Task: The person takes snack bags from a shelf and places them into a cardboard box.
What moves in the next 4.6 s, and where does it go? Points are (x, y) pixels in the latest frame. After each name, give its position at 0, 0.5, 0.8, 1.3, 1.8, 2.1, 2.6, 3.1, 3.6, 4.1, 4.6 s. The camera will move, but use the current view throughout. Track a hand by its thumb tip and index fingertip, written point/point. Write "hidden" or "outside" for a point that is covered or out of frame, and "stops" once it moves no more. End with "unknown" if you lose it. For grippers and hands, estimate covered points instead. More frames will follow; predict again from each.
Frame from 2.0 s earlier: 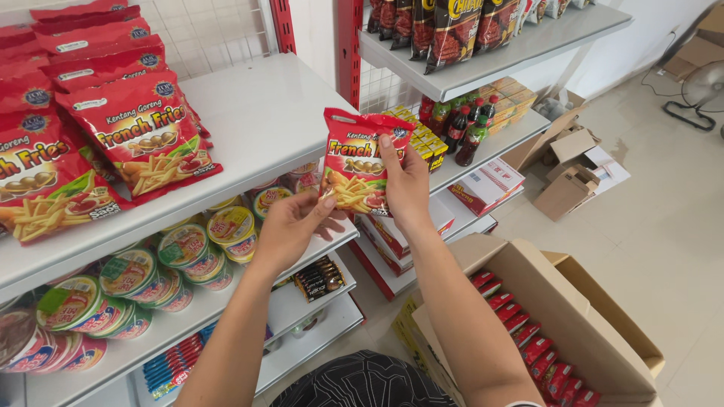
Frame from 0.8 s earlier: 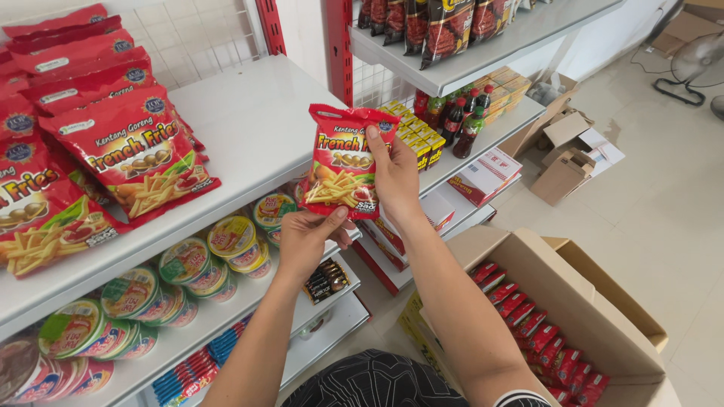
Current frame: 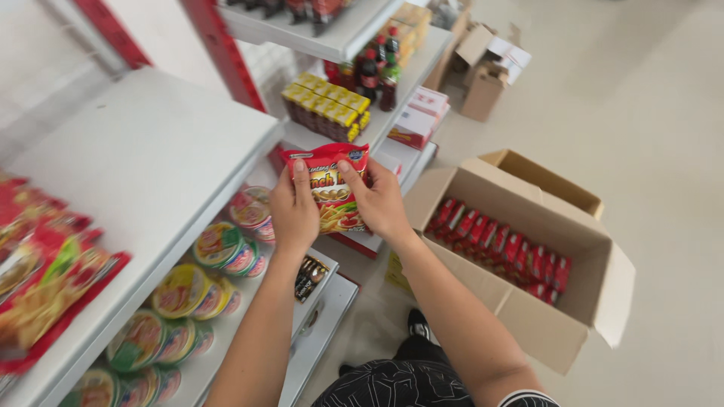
red French Fries snack bag: (328, 189) (420, 203) (469, 215) (493, 275) (505, 297) (504, 297) (503, 293) (501, 298) (505, 293) (511, 292) (511, 292)
left hand: (303, 161)/(311, 163) (423, 161)/(422, 170) (493, 178)/(483, 186) (465, 196)/(468, 192) (443, 198)/(451, 193) (443, 198)/(451, 193) (444, 198)/(451, 193) (444, 199)/(451, 193) (444, 199)/(450, 194) (449, 197)/(458, 187) (392, 168)/(399, 159)
right hand: (337, 159)/(336, 170) (436, 187)/(441, 176) (484, 206)/(494, 194) (505, 268)/(512, 268) (512, 290)/(517, 299) (517, 289)/(520, 295) (524, 289)/(525, 293) (522, 296)/(524, 300) (524, 290)/(528, 295) (502, 264)/(508, 271) (411, 198)/(408, 195)

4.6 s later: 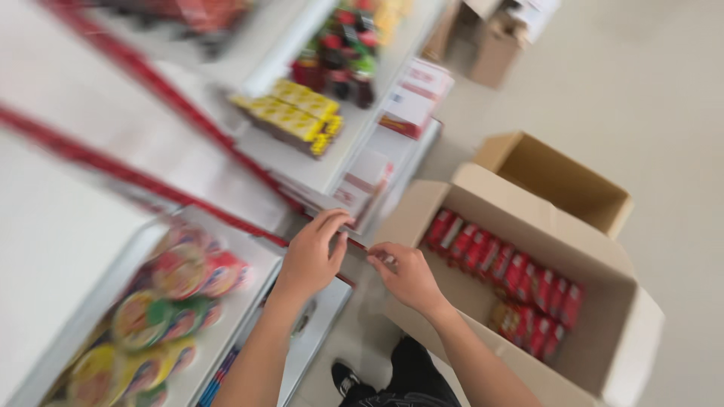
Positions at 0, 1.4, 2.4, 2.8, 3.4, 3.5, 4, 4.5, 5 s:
left hand: (342, 235)/(353, 222) (101, 328)/(119, 324) outside outside outside outside outside outside outside
right hand: (373, 262)/(370, 255) outside outside/(66, 378) outside outside outside outside outside outside

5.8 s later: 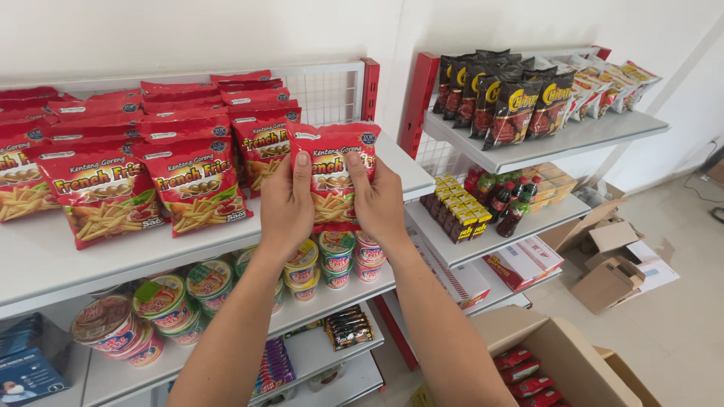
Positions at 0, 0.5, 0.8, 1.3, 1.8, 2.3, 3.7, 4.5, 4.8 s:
red French Fries snack bag: (333, 175) (335, 183) (332, 184) (330, 192) (357, 197) (466, 244) outside stops
left hand: (307, 154)/(322, 162) (306, 161)/(323, 168) (304, 149)/(320, 155) (299, 156)/(318, 187) (337, 159)/(350, 187) (475, 233)/(465, 219) (524, 350)/(525, 354) (513, 359)/(514, 358) (516, 360)/(515, 359)
right hand: (339, 144)/(341, 173) (350, 150)/(342, 177) (343, 153)/(345, 179) (355, 158)/(340, 180) (383, 165)/(369, 189) (501, 231)/(484, 250) outside outside outside

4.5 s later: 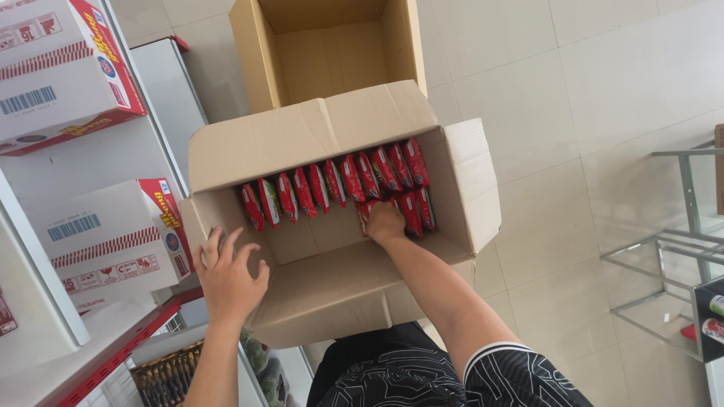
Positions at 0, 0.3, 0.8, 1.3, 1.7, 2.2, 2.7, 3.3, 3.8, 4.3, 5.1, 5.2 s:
left hand: (259, 263)/(257, 253) (261, 262)/(258, 253) (233, 285)/(241, 278) outside outside outside outside unknown
right hand: (375, 221)/(378, 225) (373, 222)/(381, 223) (354, 233)/(362, 231) outside unknown

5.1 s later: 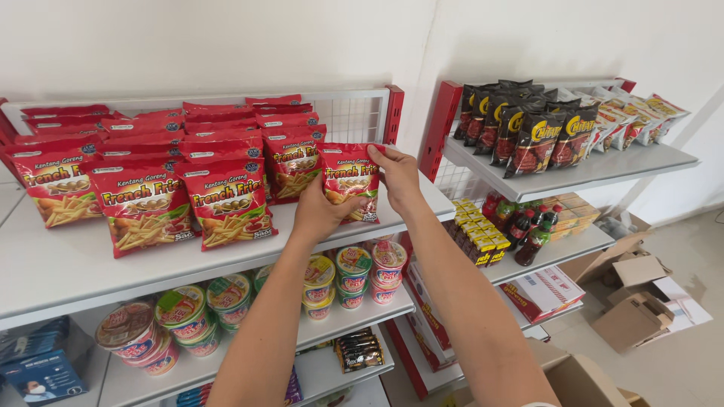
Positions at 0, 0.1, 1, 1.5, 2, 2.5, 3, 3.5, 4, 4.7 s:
red French Fries snack bag: (351, 183) (351, 184) (333, 169) (334, 170) (345, 165) (345, 171) (341, 176) (346, 180) (347, 183) (332, 157)
left hand: (369, 207)/(344, 182) (369, 205)/(343, 182) (353, 184)/(331, 171) (352, 183)/(329, 169) (347, 193)/(332, 178) (351, 193)/(335, 175) (327, 162)/(333, 176) (365, 185)/(337, 177) (367, 188)/(339, 177) (348, 157)/(325, 157)
right hand: (365, 145)/(367, 146) (363, 143)/(365, 143) (345, 210)/(355, 185) (338, 212)/(346, 196) (346, 201)/(356, 189) (358, 159)/(350, 180) (352, 163)/(345, 188) (349, 144)/(354, 150) (339, 149)/(344, 142) (353, 214)/(347, 186)

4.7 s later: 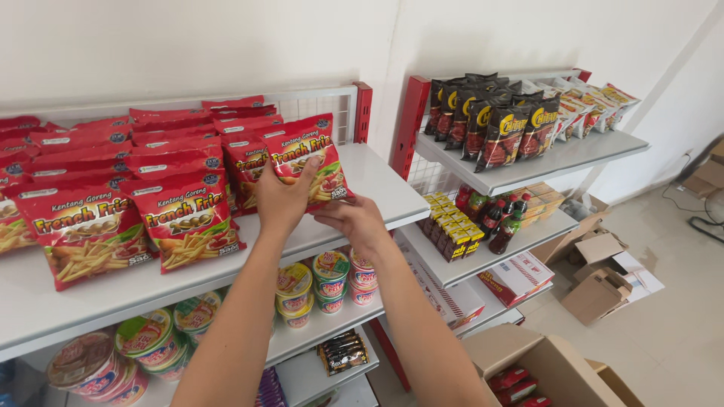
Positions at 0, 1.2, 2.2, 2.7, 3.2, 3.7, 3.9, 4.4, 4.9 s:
red French Fries snack bag: (305, 162) (422, 185) (635, 374) outside outside outside outside outside outside
left hand: (322, 161)/(298, 161) (404, 166)/(405, 180) (619, 363)/(611, 364) outside outside outside outside outside (544, 318)/(544, 329)
right hand: (331, 219)/(323, 189) (432, 190)/(426, 192) (621, 386)/(637, 385) outside outside outside outside outside (525, 352)/(520, 350)

